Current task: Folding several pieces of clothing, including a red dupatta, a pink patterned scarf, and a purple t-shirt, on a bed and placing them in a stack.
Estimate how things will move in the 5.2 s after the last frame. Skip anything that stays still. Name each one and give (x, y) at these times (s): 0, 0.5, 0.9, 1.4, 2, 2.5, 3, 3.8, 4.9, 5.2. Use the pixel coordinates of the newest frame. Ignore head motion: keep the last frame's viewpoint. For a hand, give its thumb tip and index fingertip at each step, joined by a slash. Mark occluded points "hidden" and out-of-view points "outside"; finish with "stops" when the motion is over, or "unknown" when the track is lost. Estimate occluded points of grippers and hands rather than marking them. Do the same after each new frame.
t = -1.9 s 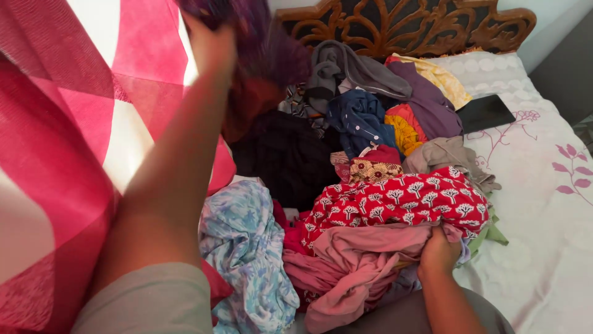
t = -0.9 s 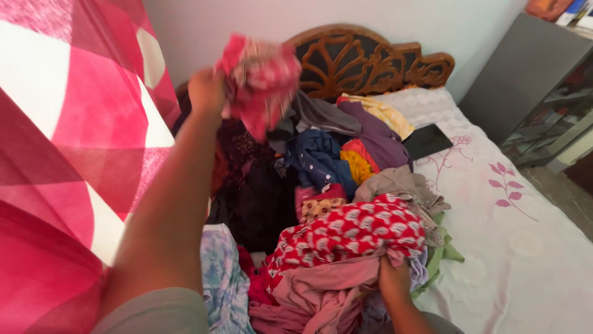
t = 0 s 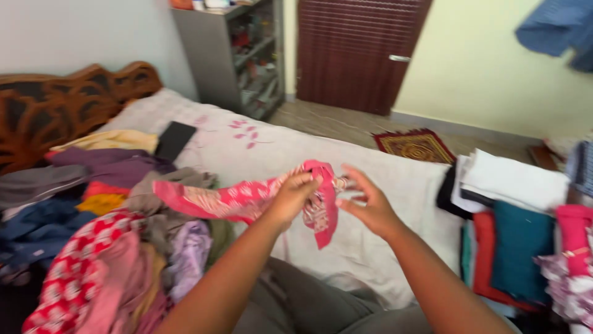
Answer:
pink patterned scarf: (264, 197) (301, 222) (328, 222) (348, 215) (378, 220) (401, 244) (383, 230) (369, 172) (339, 213) (339, 211)
light green garment: (221, 237) (221, 237) (221, 237) (221, 237) (221, 237) (221, 237) (221, 237) (221, 237) (221, 237) (221, 211)
left hand: (318, 179)/(319, 188) (342, 215)/(338, 193) (325, 210)/(325, 205) (326, 206)/(325, 197) (257, 161)/(265, 158) (386, 218)/(386, 201) (307, 187)/(308, 186) (273, 112)/(276, 107) (251, 231)/(254, 226) (228, 252)/(216, 224)
right hand: (338, 201)/(347, 165) (365, 214)/(355, 211) (377, 204)/(365, 202) (422, 187)/(427, 187) (486, 163)/(501, 184) (421, 183)/(438, 188) (502, 178)/(498, 172) (513, 135)/(501, 127) (440, 266)/(433, 263) (436, 284)/(432, 281)

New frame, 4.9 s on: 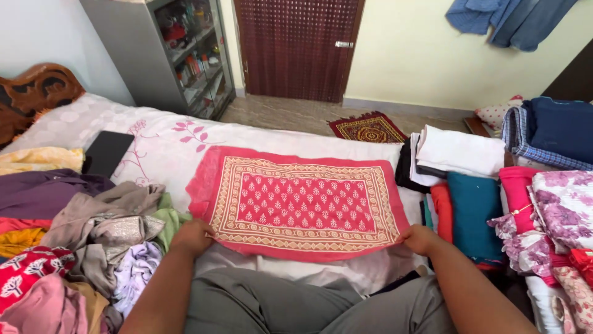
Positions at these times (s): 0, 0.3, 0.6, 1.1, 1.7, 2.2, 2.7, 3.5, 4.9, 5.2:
pink patterned scarf: (304, 204) (305, 202) (304, 203) (299, 201) (290, 205) (284, 206) (276, 196) (247, 189) (252, 192) (252, 182)
beige embroidered garment: (107, 223) (107, 223) (86, 218) (72, 234) stops
light green garment: (170, 223) (174, 219) (126, 241) (129, 261) stops
lavender floral garment: (136, 274) (136, 274) (46, 299) (78, 297) stops
left hand: (212, 237)/(215, 231) (189, 263)/(172, 235) (176, 264)/(165, 242) (217, 224)/(209, 221) (374, 198)/(364, 188) (356, 185)/(351, 172) (327, 165)/(331, 149) (208, 172)/(206, 158) (235, 245)/(239, 230) (224, 229)/(223, 224)
right hand: (406, 242)/(398, 240) (404, 260)/(399, 258) (403, 245)/(404, 242) (391, 243)/(397, 231) (381, 235)/(378, 216) (364, 246)/(352, 214) (326, 238)/(321, 201) (213, 236)/(205, 214) (292, 235)/(287, 230) (295, 212)/(291, 207)

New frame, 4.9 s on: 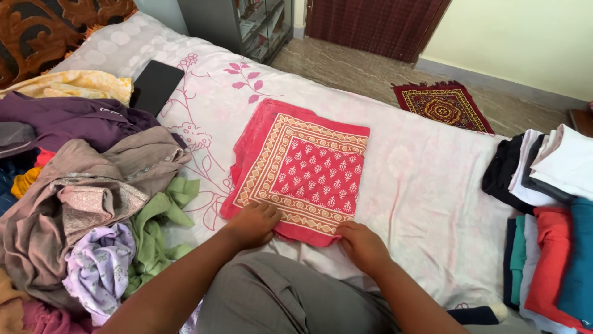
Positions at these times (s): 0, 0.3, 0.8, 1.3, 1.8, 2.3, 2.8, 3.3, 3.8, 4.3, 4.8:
pink patterned scarf: (301, 174) (304, 164) (371, 162) (551, 266) (586, 276) (483, 177) (541, 105) (399, 246) (400, 252) (394, 237) (396, 219)
left hand: (270, 232)/(278, 215) (262, 213)/(261, 206) (302, 97)/(304, 88) (397, 222)/(431, 216) (495, 268)/(485, 239) (425, 106)/(429, 102) (421, 64)/(424, 60) (323, 285)/(323, 279) (319, 264)/(326, 255) (339, 211)/(329, 212) (353, 172)/(352, 166)
right hand: (341, 240)/(335, 232) (352, 218)/(349, 209) (562, 110)/(541, 127) outside outside outside outside (483, 318)/(478, 314) (487, 333)/(481, 331) (486, 261)/(483, 266) (468, 216)/(465, 221)

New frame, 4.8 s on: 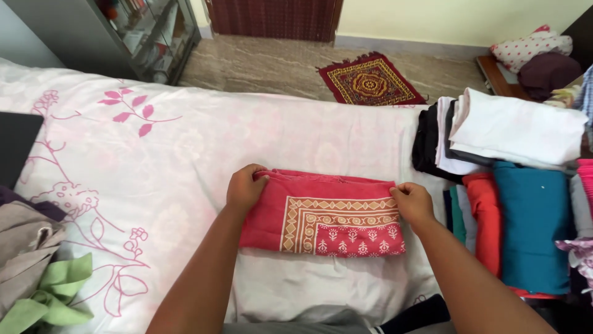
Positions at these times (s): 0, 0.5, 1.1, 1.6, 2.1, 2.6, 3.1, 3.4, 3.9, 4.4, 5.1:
pink patterned scarf: (324, 213) (315, 217) (313, 215) (305, 220) (290, 210) (284, 208) (286, 211) (282, 210) (262, 199) (263, 204) (403, 206)
left hand: (266, 177)/(264, 170) (244, 181)/(239, 173) (246, 213)/(240, 207) (290, 191)/(288, 191) (310, 209)/(313, 207) (300, 209)/(299, 189) (309, 225)/(310, 196) (283, 189)/(288, 185) (248, 192)/(245, 192) (249, 191)/(233, 181) (382, 188)/(412, 190)
right hand: (392, 188)/(391, 194) (378, 211)/(380, 208) (377, 228)/(376, 205) (355, 220)/(363, 183) (316, 252)/(309, 228) (306, 271)/(298, 231) (326, 233)/(339, 201) (303, 226)/(305, 189) (247, 249)/(250, 215) (266, 223)/(284, 199) (419, 233)/(427, 172)

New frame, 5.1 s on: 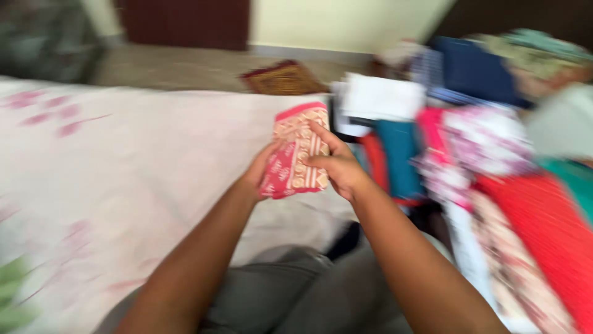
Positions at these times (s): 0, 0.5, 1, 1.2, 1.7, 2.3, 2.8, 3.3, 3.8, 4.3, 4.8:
pink patterned scarf: (298, 150) outside outside outside outside outside hidden hidden hidden hidden hidden
left hand: (286, 143)/(308, 145) outside outside outside outside outside (139, 202)/(118, 209) outside outside outside outside
right hand: (310, 165)/(312, 127) outside outside outside outside outside (301, 168)/(315, 140) outside outside outside outside

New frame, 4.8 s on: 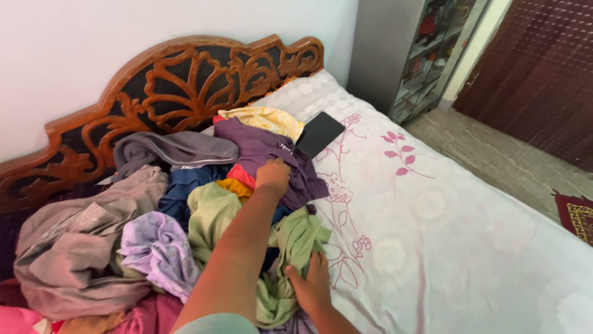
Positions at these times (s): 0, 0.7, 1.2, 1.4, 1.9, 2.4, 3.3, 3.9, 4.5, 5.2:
purple printed t-shirt: (273, 158) (370, 143) outside outside outside outside outside outside outside outside
left hand: (287, 179)/(287, 171) (399, 62)/(395, 55) outside outside outside outside outside outside outside outside
right hand: (288, 269)/(314, 249) (340, 272)/(379, 251) outside unknown

